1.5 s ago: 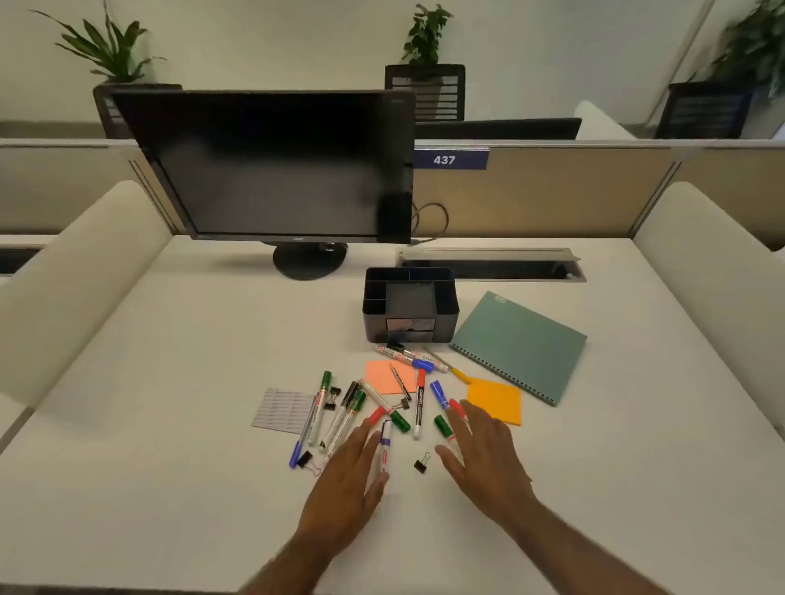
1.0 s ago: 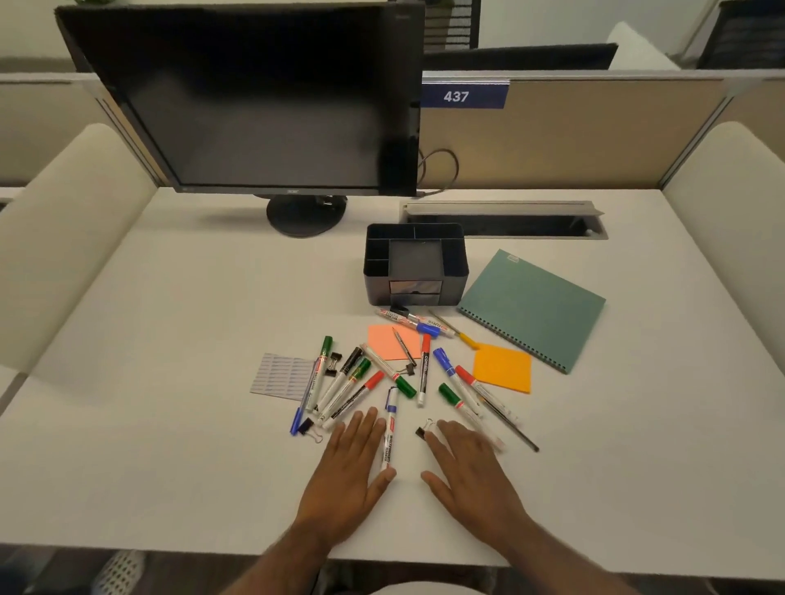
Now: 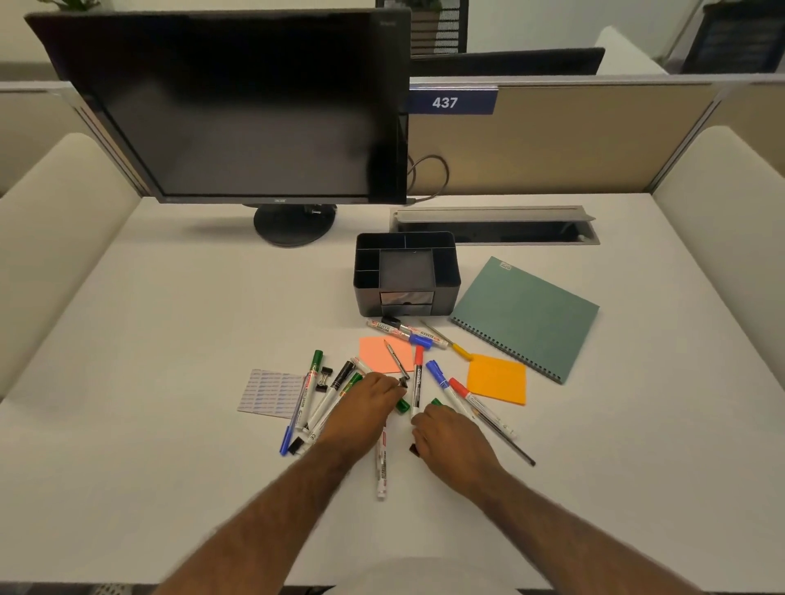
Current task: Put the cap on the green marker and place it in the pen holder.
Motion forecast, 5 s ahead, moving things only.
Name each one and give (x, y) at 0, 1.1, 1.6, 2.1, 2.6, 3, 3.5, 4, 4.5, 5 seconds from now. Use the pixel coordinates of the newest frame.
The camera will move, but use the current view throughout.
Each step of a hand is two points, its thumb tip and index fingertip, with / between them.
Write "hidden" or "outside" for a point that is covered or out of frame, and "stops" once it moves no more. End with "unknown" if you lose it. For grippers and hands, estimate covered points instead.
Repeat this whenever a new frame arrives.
green-capped white marker: (385, 389) (373, 278) (362, 257) (359, 269) stops
green-capped white marker: (437, 404) (437, 404) (437, 404) (437, 404) (437, 404) (455, 419) (417, 369) (385, 286) (362, 241) (374, 268)
left hand: (389, 411)/(405, 384) (381, 280)/(375, 255) (364, 244)/(357, 224) (360, 264)/(343, 236) (444, 418)/(456, 402) (415, 391)/(424, 375) (401, 340)/(406, 345) (377, 258)/(376, 252) (360, 215)/(353, 210) (361, 239)/(354, 228)
right hand: (410, 436)/(414, 420) (412, 370)/(414, 364) (437, 390)/(436, 379) (459, 397)/(456, 387) (453, 414)/(457, 402) (448, 421)/(454, 406) (415, 368)/(420, 356) (399, 339)/(405, 328) (396, 384)/(397, 373) (393, 389)/(393, 376)

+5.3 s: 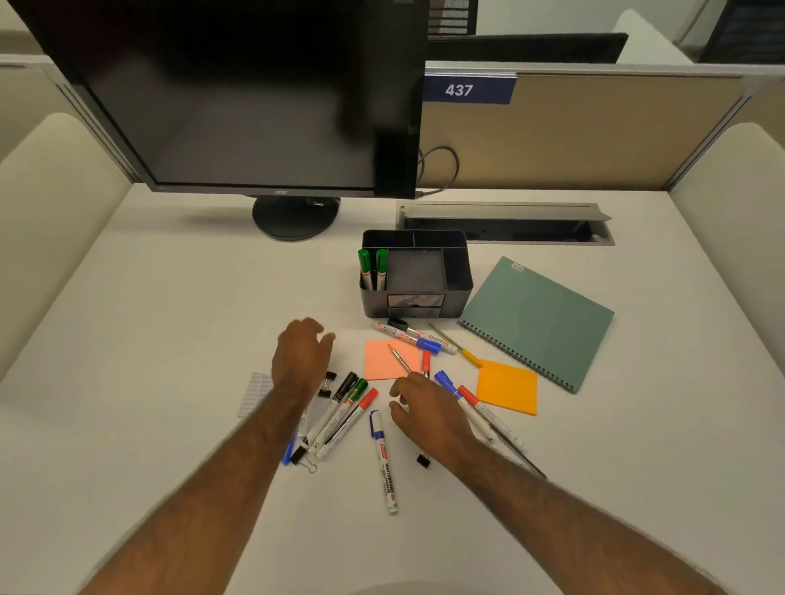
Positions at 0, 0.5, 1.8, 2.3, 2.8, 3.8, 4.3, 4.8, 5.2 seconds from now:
green-capped white marker: (340, 412) (340, 412) (374, 249) (374, 264) (374, 272) stops
green-capped white marker: (312, 397) (312, 397) (312, 397) (312, 397) (312, 397) (369, 336) (391, 260) (381, 265) (380, 268)
left hand: (330, 331)/(321, 330) (318, 366)/(316, 366) (375, 235)/(369, 211) (377, 262)/(375, 236) (333, 337)/(316, 337) (381, 296)/(375, 287) (399, 232)/(399, 219) (387, 244)/(385, 232) (380, 284)/(382, 256)
right hand: (389, 397)/(388, 384) (350, 396)/(346, 380) (428, 325)/(424, 314) (436, 353)/(431, 344) (430, 357)/(428, 351) (359, 347)/(368, 344) (385, 266)/(387, 262) (382, 268)/(384, 266) (412, 278)/(406, 275)

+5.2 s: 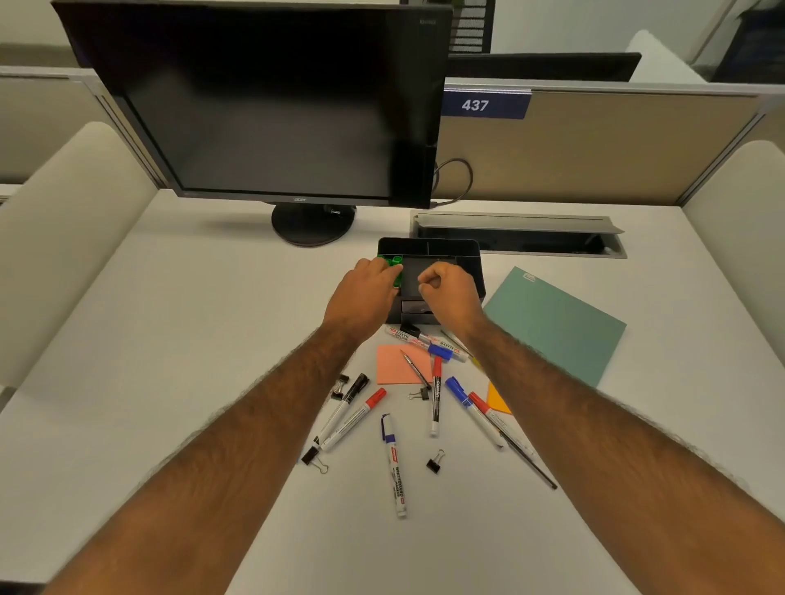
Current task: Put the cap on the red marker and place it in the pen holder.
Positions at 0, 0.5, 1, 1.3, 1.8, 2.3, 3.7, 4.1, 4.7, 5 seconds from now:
red-capped white marker: (498, 422) (498, 422) (494, 409) (470, 374) (415, 233) (387, 238) stops
red-capped white marker: (355, 420) (355, 420) (355, 420) (355, 420) (355, 420) (355, 420) (376, 397) (393, 380) (434, 241) (411, 208)
left hand: (395, 290)/(397, 262) (436, 378)/(437, 351) (461, 382)/(460, 369) (457, 353)/(449, 339) (403, 211)/(400, 197) (388, 226)/(385, 216) (383, 385)/(374, 380) (394, 358)/(386, 348) (398, 377)/(396, 367) (401, 389)/(399, 370)
right hand: (426, 285)/(420, 282) (498, 401)/(492, 394) (499, 421)/(502, 407) (475, 389)/(477, 377) (446, 358)/(442, 349) (437, 378)/(435, 368) (398, 403)/(401, 387) (387, 391)/(389, 384) (427, 239)/(434, 234) (407, 208)/(414, 204)

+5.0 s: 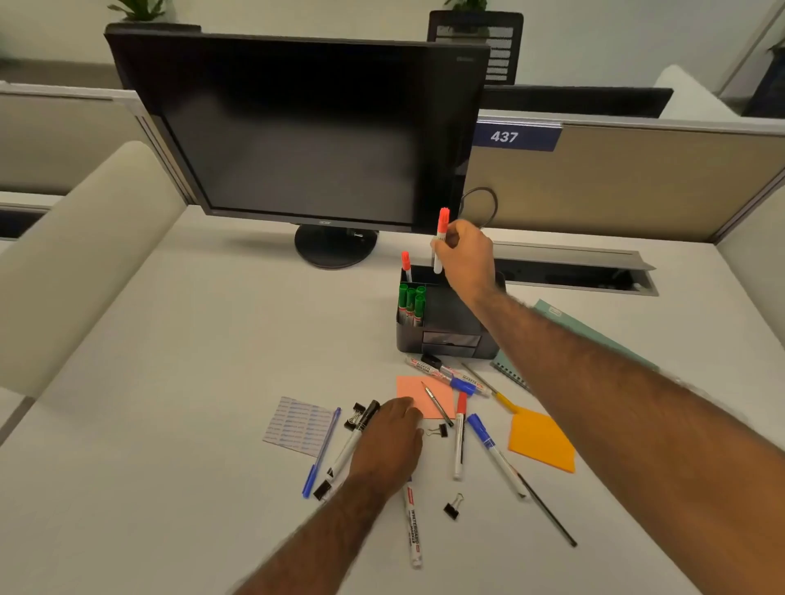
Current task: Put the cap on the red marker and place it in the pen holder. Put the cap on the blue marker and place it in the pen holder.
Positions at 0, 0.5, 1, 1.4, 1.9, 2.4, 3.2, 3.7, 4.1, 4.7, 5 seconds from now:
red-capped white marker: (440, 239) (428, 256) (414, 278) stops
red-capped marker with black label: (460, 436) (460, 436) (460, 436) (464, 436) (467, 394) (473, 275) (437, 264) (421, 281) stops
left hand: (421, 424)/(419, 403) (416, 433)/(415, 403) (453, 433)/(443, 420) (472, 445)/(444, 427) (456, 408)/(444, 405) (459, 295)/(450, 294) (399, 326)/(392, 303) (426, 396)/(425, 369) (456, 516)/(438, 461) (413, 510)/(397, 516) (411, 495)/(405, 485)
right hand: (436, 239)/(443, 235) (422, 245)/(429, 241) (466, 274)/(463, 275) (481, 320)/(478, 321) (490, 299)/(492, 311) (460, 263)/(462, 242) (429, 248)/(427, 231) (478, 302)/(472, 300) (499, 442)/(496, 429) (399, 465)/(414, 450) (398, 460)/(410, 445)

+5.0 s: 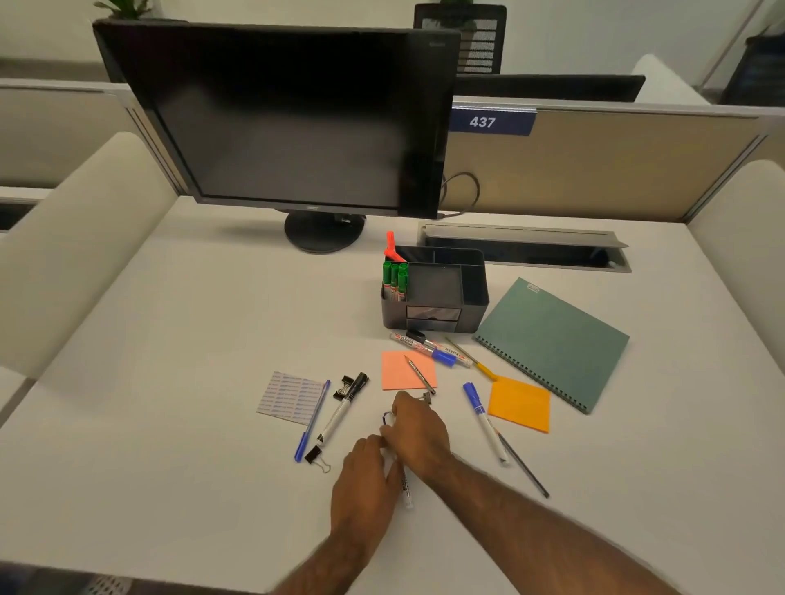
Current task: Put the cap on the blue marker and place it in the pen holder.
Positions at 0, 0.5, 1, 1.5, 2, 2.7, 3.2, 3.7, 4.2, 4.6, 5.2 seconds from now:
white marker with blue clip cap: (397, 461) (401, 444) (435, 276) (486, 224) (473, 231) (499, 247) stops
blue-capped white marker: (486, 423) (486, 423) (486, 423) (486, 423) (486, 423) (482, 416) (441, 393) (423, 370) (449, 251) (452, 219) (474, 259)
left hand: (395, 453)/(390, 445) (389, 413)/(392, 431) (414, 258)/(408, 258) (465, 219)/(460, 211) (445, 220)/(442, 211) (412, 378)/(424, 389) (435, 379)/(433, 387) (417, 348)/(413, 349) (443, 231)/(439, 228) (452, 209)/(449, 201) (456, 239)/(456, 226)
right hand: (383, 424)/(395, 411) (397, 416)/(392, 417) (426, 360)/(421, 358) (448, 365)/(440, 366) (489, 377)/(478, 378) (479, 414)/(485, 405) (437, 396)/(446, 387) (452, 368)/(452, 350) (458, 372)/(454, 355) (452, 367)/(454, 357) (440, 372)/(447, 367)

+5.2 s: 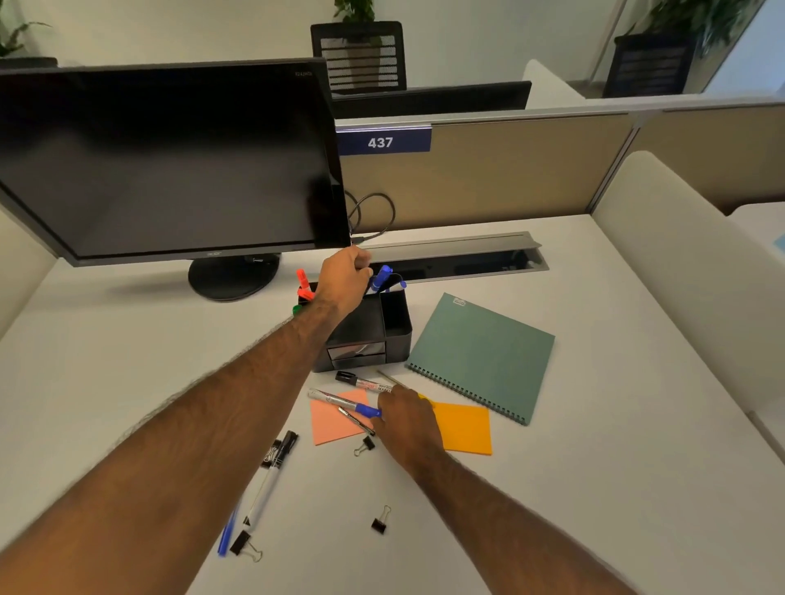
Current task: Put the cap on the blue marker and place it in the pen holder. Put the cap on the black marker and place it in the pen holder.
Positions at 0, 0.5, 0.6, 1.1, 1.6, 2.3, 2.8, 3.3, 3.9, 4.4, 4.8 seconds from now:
blue-capped white marker: (346, 404) (344, 398) (341, 398) (324, 416) (329, 400) (370, 252) (390, 272) (383, 285) stops
black-capped white marker: (271, 477) hidden hidden hidden hidden hidden hidden hidden (271, 476) (293, 462) (325, 412)
left hand: (365, 270)/(365, 255) (345, 335)/(359, 332) (327, 359)/(341, 355) (315, 426)/(319, 413) (331, 412)/(332, 403) (368, 267)/(364, 262) (378, 283)/(379, 282) (323, 326)/(333, 318) (273, 494)/(260, 492) (285, 477)/(280, 475) (322, 422)/(320, 421)
right hand: (372, 413)/(381, 404) (370, 403)/(372, 394) (366, 399)/(367, 389) (333, 395)/(336, 385) (329, 391)/(335, 385) (372, 407)/(371, 408) (396, 409)/(396, 410) (382, 413)/(379, 412) (325, 448)/(325, 445) (319, 453)/(325, 432) (325, 409)/(328, 401)

